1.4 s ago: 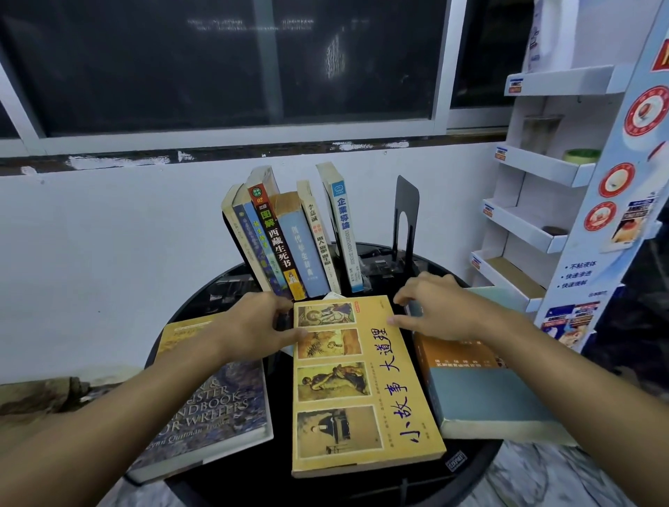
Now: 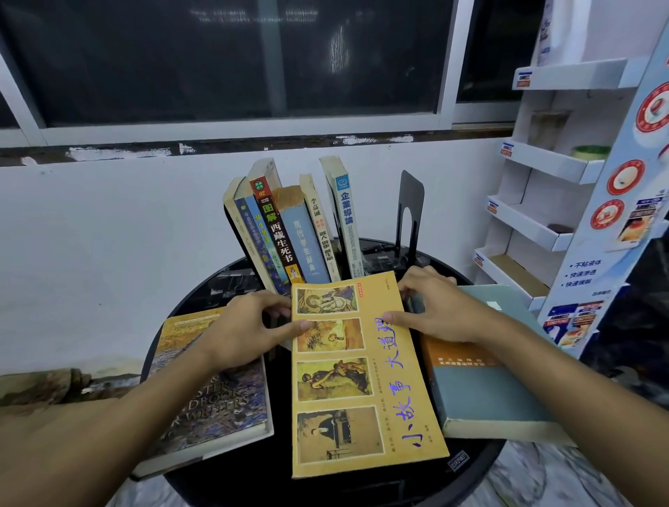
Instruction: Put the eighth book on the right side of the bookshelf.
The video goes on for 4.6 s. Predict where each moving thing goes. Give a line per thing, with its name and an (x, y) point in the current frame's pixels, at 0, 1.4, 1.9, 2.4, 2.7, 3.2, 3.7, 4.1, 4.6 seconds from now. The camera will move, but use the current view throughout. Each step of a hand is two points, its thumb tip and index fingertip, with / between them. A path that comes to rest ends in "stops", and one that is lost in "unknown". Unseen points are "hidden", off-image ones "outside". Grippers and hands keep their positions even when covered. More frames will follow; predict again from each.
yellow paperback with four cover pictures: (362, 369) (326, 266) (324, 276) (340, 279) (352, 280) (363, 274) (401, 261) (402, 243) (384, 227)
left hand: (309, 322)/(301, 311) (285, 260)/(278, 226) (301, 289)/(302, 244) (341, 319)/(331, 247) (361, 336)/(340, 267) (362, 306)/(355, 263) (353, 220)/(340, 169) (351, 210)/(347, 181) (350, 206)/(344, 186)
right hand: (382, 314)/(391, 302) (366, 231)/(387, 176) (311, 255)/(331, 176) (335, 252)/(336, 183) (339, 237)/(353, 182) (371, 221)/(372, 167) (409, 196)/(405, 148) (404, 182)/(403, 164) (384, 179)/(384, 161)

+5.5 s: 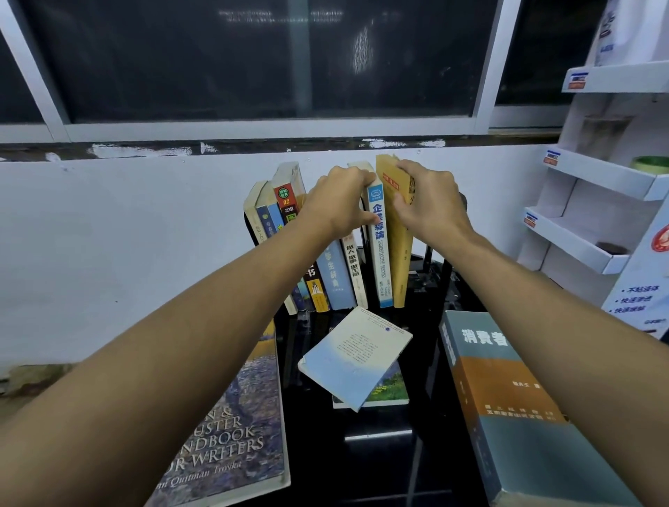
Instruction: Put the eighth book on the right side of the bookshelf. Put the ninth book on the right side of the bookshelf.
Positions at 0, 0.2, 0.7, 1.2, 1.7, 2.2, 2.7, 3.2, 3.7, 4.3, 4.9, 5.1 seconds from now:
thick teal book with orange band: (528, 402) (528, 402) (528, 402) (528, 402) (528, 402) (528, 402) (526, 396) (528, 396) (514, 388) (509, 390) (512, 381) (520, 369)
left hand: (383, 217)/(373, 199) (381, 217)/(373, 196) (383, 213)/(377, 190) (385, 214)/(381, 191) (406, 218)/(398, 175) (468, 311)/(447, 271) (493, 364)/(471, 348) (496, 380)/(486, 355) (498, 357)/(481, 347) (485, 336)/(478, 338) (485, 335)/(475, 336) (489, 325)/(480, 314)
right hand: (397, 190)/(398, 158) (395, 189)/(397, 158) (396, 229)/(384, 168) (394, 226)/(382, 166) (412, 229)/(402, 166) (521, 301)/(514, 268) (583, 367)/(586, 348) (589, 376)/(606, 391) (601, 380)/(605, 383) (587, 368)/(571, 357) (601, 370)/(586, 344) (610, 356)/(600, 323)

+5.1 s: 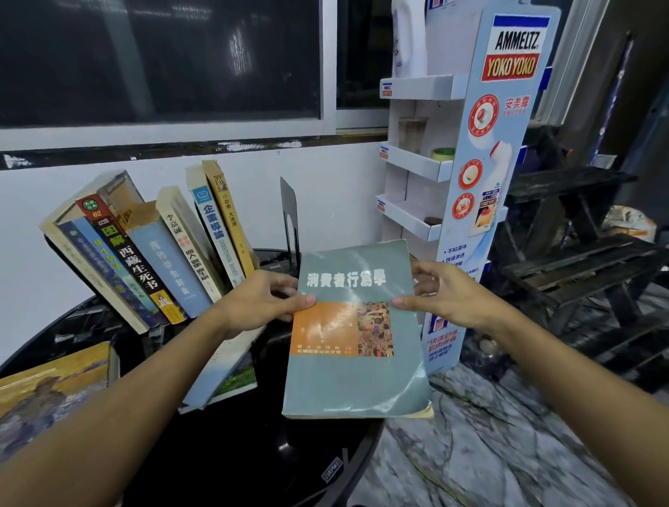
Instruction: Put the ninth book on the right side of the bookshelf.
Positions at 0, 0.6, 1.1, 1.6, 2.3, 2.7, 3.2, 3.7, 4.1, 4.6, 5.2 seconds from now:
thick teal book with orange band: (355, 330) (333, 280) (326, 280) (312, 288) (326, 291) (319, 290) (300, 292) (280, 256) (266, 237) (251, 220) (255, 229)
left hand: (313, 298)/(313, 291) (280, 274)/(269, 221) (284, 295)/(267, 234) (290, 318)/(279, 253) (331, 356)/(316, 289) (325, 353)/(313, 293) (231, 239)/(210, 175) (228, 220)/(218, 173) (224, 212)/(218, 190) (229, 213)/(219, 192) (232, 210)/(223, 188)
right hand: (395, 302)/(394, 279) (377, 261)/(383, 223) (366, 257)/(386, 183) (290, 281)/(309, 206) (305, 261)/(329, 207) (308, 253)/(320, 205) (288, 242)/(298, 195) (263, 200)/(271, 161) (244, 183)/(255, 147) (237, 185)/(246, 153) (241, 199)/(251, 171)

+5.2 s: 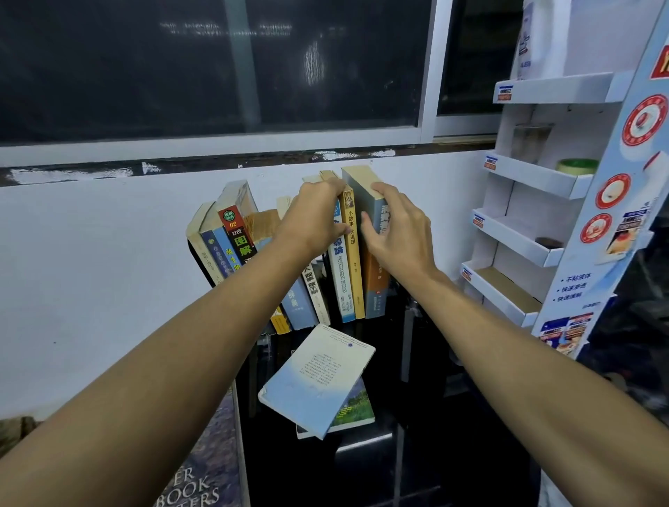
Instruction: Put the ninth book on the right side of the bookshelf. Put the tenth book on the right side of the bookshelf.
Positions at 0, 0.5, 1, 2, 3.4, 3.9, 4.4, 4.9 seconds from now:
Simon & Schuster Handbook for Writers: (211, 460) (211, 460) (211, 460) (211, 460) outside (122, 505) (90, 475) (56, 443)
left hand: (351, 225)/(346, 203) (352, 225)/(347, 203) (351, 224)/(346, 201) (319, 273)/(308, 222) (120, 446)/(75, 492) (128, 440)/(71, 479) (97, 430)/(88, 383) (83, 429)/(41, 352)
right hand: (363, 215)/(376, 185) (360, 213)/(368, 182) (368, 242)/(360, 184) (347, 275)/(338, 217) (191, 428)/(251, 406) (198, 430)/(223, 413) (184, 398)/(198, 343) (187, 377)/(205, 309)

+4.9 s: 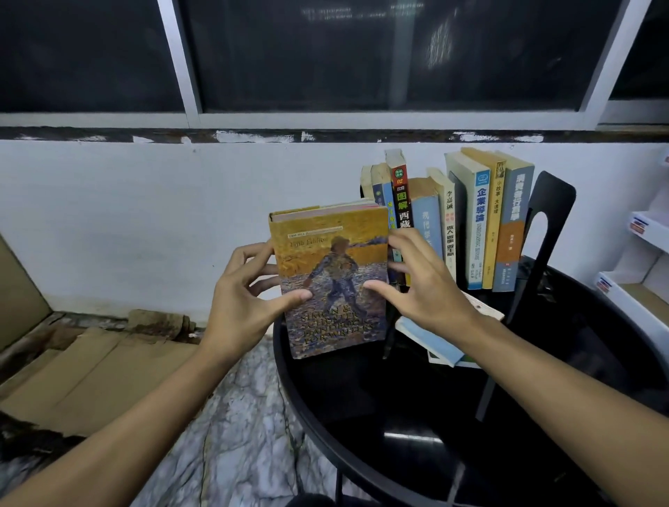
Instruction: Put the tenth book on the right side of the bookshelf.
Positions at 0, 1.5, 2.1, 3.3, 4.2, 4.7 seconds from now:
Simon & Schuster Handbook for Writers: (332, 280) (344, 305) (338, 309) (566, 301) (658, 276) (643, 252)
left hand: (304, 297)/(280, 244) (337, 337)/(331, 280) (353, 366)/(328, 299) (413, 281)/(416, 237) (519, 197)/(531, 162) (515, 193)/(522, 180)
right hand: (365, 284)/(379, 240) (362, 284)/(350, 224) (323, 273)/(346, 227) (522, 243)/(555, 199) (620, 234)/(652, 197) (609, 210)/(640, 176)

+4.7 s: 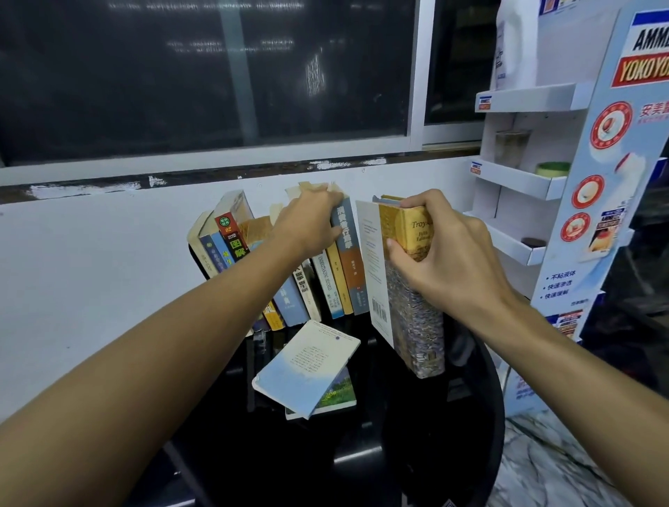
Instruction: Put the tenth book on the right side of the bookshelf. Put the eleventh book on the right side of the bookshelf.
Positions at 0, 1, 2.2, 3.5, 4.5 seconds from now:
Simon & Schuster Handbook for Writers: (403, 284) (375, 243) (370, 250) stops
left hand: (339, 225)/(344, 212) (336, 224)/(338, 212) (335, 225)/(339, 198) (341, 225)/(340, 199) (283, 370)/(275, 349)
right hand: (389, 241)/(404, 209) (361, 215)/(373, 191) (359, 225)/(368, 205) (359, 252)/(357, 205) (349, 370)/(354, 352)

